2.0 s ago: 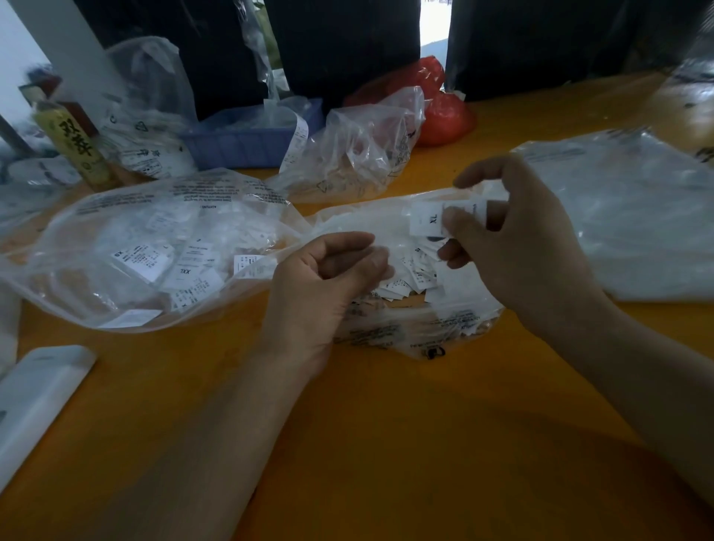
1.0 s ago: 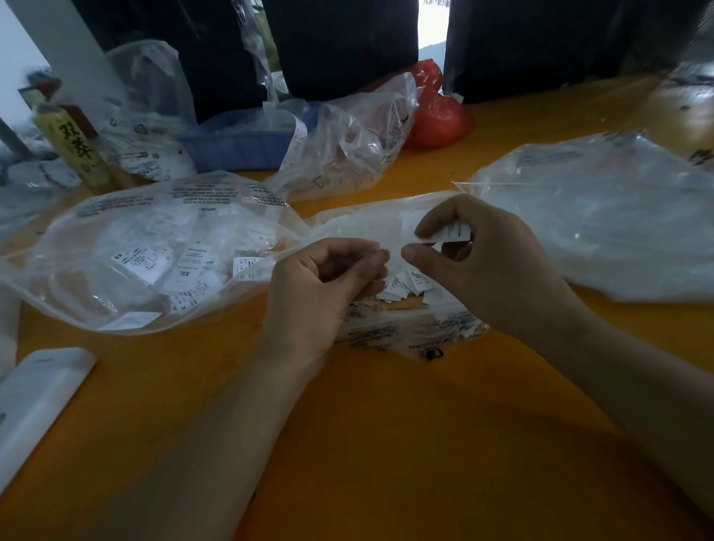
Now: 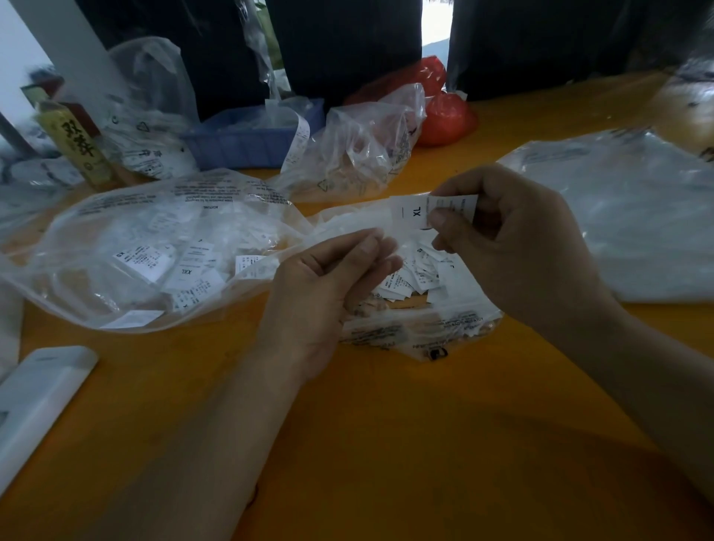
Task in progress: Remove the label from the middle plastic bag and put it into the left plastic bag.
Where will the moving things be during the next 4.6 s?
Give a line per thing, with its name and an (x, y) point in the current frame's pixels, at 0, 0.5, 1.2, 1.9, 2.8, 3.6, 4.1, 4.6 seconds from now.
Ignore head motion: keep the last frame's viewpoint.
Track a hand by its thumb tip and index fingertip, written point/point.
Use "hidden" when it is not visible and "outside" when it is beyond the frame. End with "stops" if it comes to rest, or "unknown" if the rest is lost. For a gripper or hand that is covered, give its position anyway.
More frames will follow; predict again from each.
white XL size label: (437, 211) (436, 213) (421, 238) (378, 287) (226, 227) (208, 252) (194, 271) (194, 271)
left hand: (370, 246)/(382, 232) (373, 238)/(384, 239) (376, 237)/(390, 233) (379, 241)/(387, 236) (206, 234)/(219, 210) (234, 224)/(214, 246) (397, 239)/(389, 218) (366, 251)/(351, 241)
right hand: (435, 210)/(435, 201) (436, 210)/(434, 201) (426, 233)/(421, 231) (392, 254)/(386, 249) (477, 182)/(474, 176) unknown

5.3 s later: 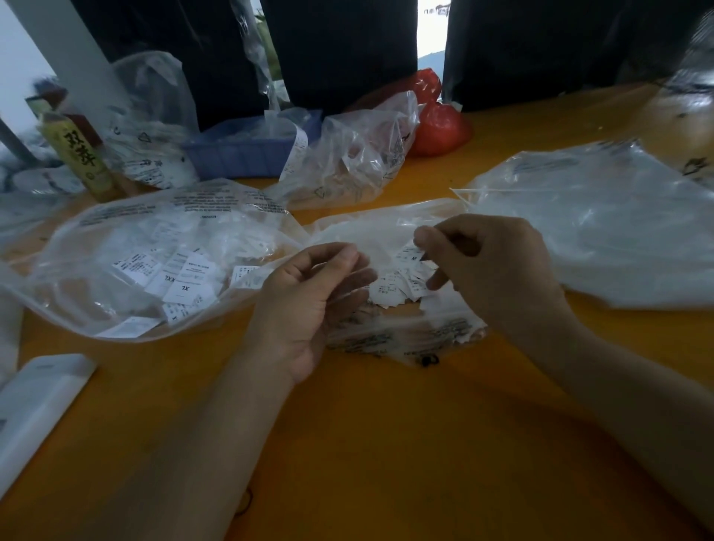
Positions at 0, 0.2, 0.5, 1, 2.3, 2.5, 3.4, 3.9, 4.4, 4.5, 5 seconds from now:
white M size label: hidden (418, 242) (440, 234) (446, 260) (436, 233) (426, 231) (422, 234) (411, 256) (399, 271) (398, 271) (371, 283)
left hand: (354, 253)/(354, 248) (356, 255)/(353, 248) (366, 261)/(348, 253) (374, 271)/(356, 267) (370, 271)/(366, 255) (368, 261)/(374, 256) (364, 261)/(378, 254) (362, 259)/(375, 255) (376, 262)/(384, 255) (382, 265)/(387, 254) (373, 256)/(381, 252)
right hand: (421, 229)/(421, 248) (417, 242)/(430, 203) (427, 239)/(439, 198) (405, 252)/(405, 263) (431, 224)/(434, 190) (429, 224)/(422, 218) (428, 224)/(423, 217) (418, 245)/(411, 241) (406, 260)/(397, 250) (403, 265)/(394, 242) (393, 257)/(385, 265)

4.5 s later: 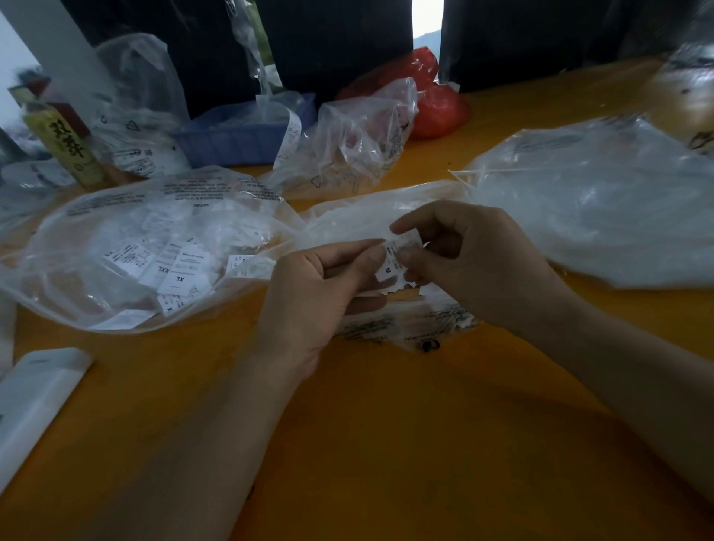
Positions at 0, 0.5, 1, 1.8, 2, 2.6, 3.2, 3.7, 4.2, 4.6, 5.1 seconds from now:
white M size label: (396, 254) (369, 267) (367, 251) hidden hidden (182, 290) stops
left hand: (380, 249)/(385, 238) (370, 240)/(379, 236) (366, 255)/(358, 222) (206, 241)/(163, 238) (232, 227)/(200, 232) (327, 217)/(342, 207) (384, 247)/(392, 248) (377, 249)/(376, 249) (351, 236)/(350, 230) (355, 241)/(354, 232) (341, 233)/(340, 225)
right hand: (401, 248)/(392, 225) (391, 240)/(384, 249) (406, 235)/(415, 223) (600, 217)/(590, 227) (608, 216)/(599, 229) (533, 143)/(531, 118) (400, 228)/(392, 214) (404, 221)/(406, 246) (400, 270)/(411, 250) (415, 226)/(423, 240) (414, 218)/(425, 223)

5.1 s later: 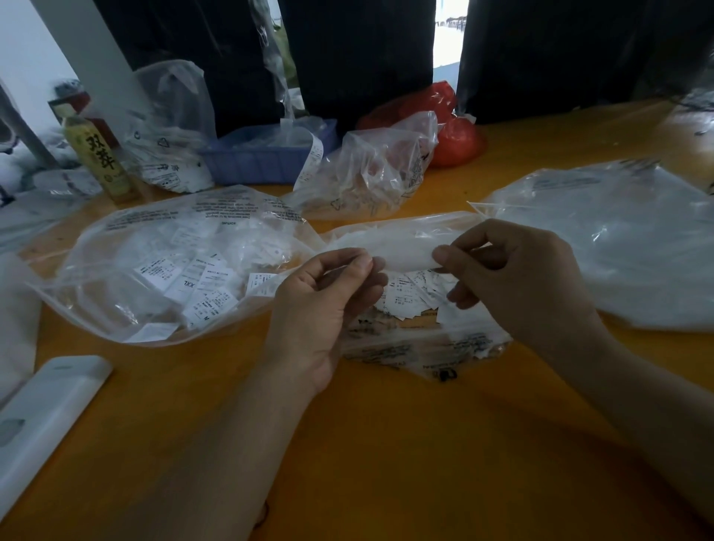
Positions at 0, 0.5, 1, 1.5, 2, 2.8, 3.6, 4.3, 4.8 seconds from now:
white printed size label: (442, 269) (457, 245) (458, 256) (460, 245) (451, 258) (440, 274) (387, 287) (401, 276) (397, 280)
left hand: (367, 260)/(364, 251) (375, 265)/(375, 255) (382, 269)/(381, 257) (379, 262)/(389, 258) (384, 262)/(395, 257) (406, 280)/(405, 264) (398, 262)/(388, 251) (372, 263)/(371, 255) (369, 251)/(365, 244)
right hand: (437, 249)/(448, 255) (445, 243)/(445, 252) (434, 258)/(437, 236) (444, 239)/(445, 236) (437, 252)/(435, 248) (424, 273)/(419, 242) (416, 269)/(414, 275) (423, 272)/(422, 247) (417, 276)/(425, 259)

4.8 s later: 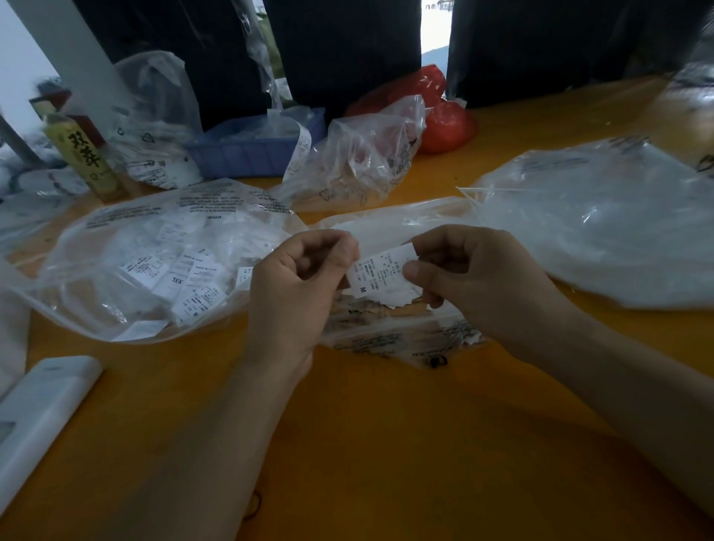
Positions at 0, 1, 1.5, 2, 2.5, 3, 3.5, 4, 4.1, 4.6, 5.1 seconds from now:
white printed size label: (383, 269) hidden hidden (196, 270) stops
white L size label: hidden hidden hidden hidden hidden hidden hidden hidden hidden (415, 257) (428, 238)

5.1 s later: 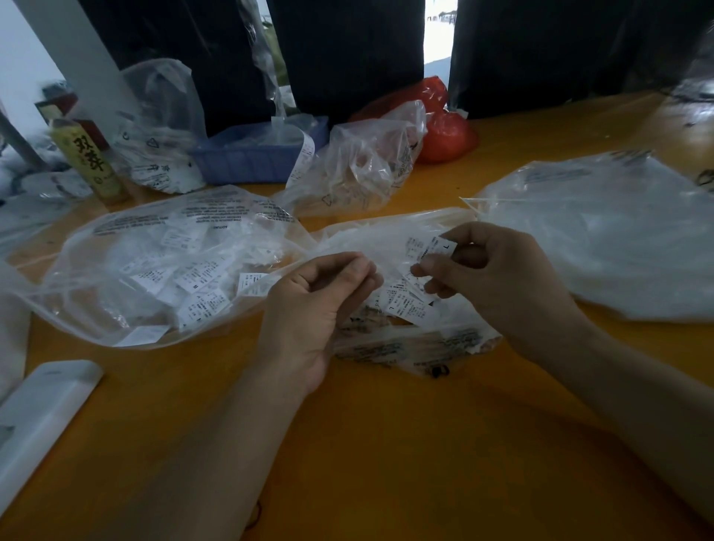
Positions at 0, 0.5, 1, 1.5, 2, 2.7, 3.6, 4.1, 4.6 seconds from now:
white L size label: (431, 248) (438, 245) (438, 246) (432, 274) (437, 232) (431, 239) (403, 274) (386, 289) (376, 278)
left hand: (364, 266)/(365, 257) (368, 268)/(364, 257) (377, 272)/(375, 258) (389, 272)/(386, 257) (378, 263)/(384, 256) (384, 267)/(386, 255) (385, 270)/(387, 261) (384, 267)/(384, 260) (382, 279)/(375, 256)
right hand: (423, 256)/(430, 252) (438, 249)/(439, 247) (437, 239)/(443, 217) (402, 270)/(407, 275) (438, 231)/(448, 204) (439, 236)/(442, 218) (424, 257)/(422, 249) (412, 262)/(403, 265) (427, 248)/(434, 242)

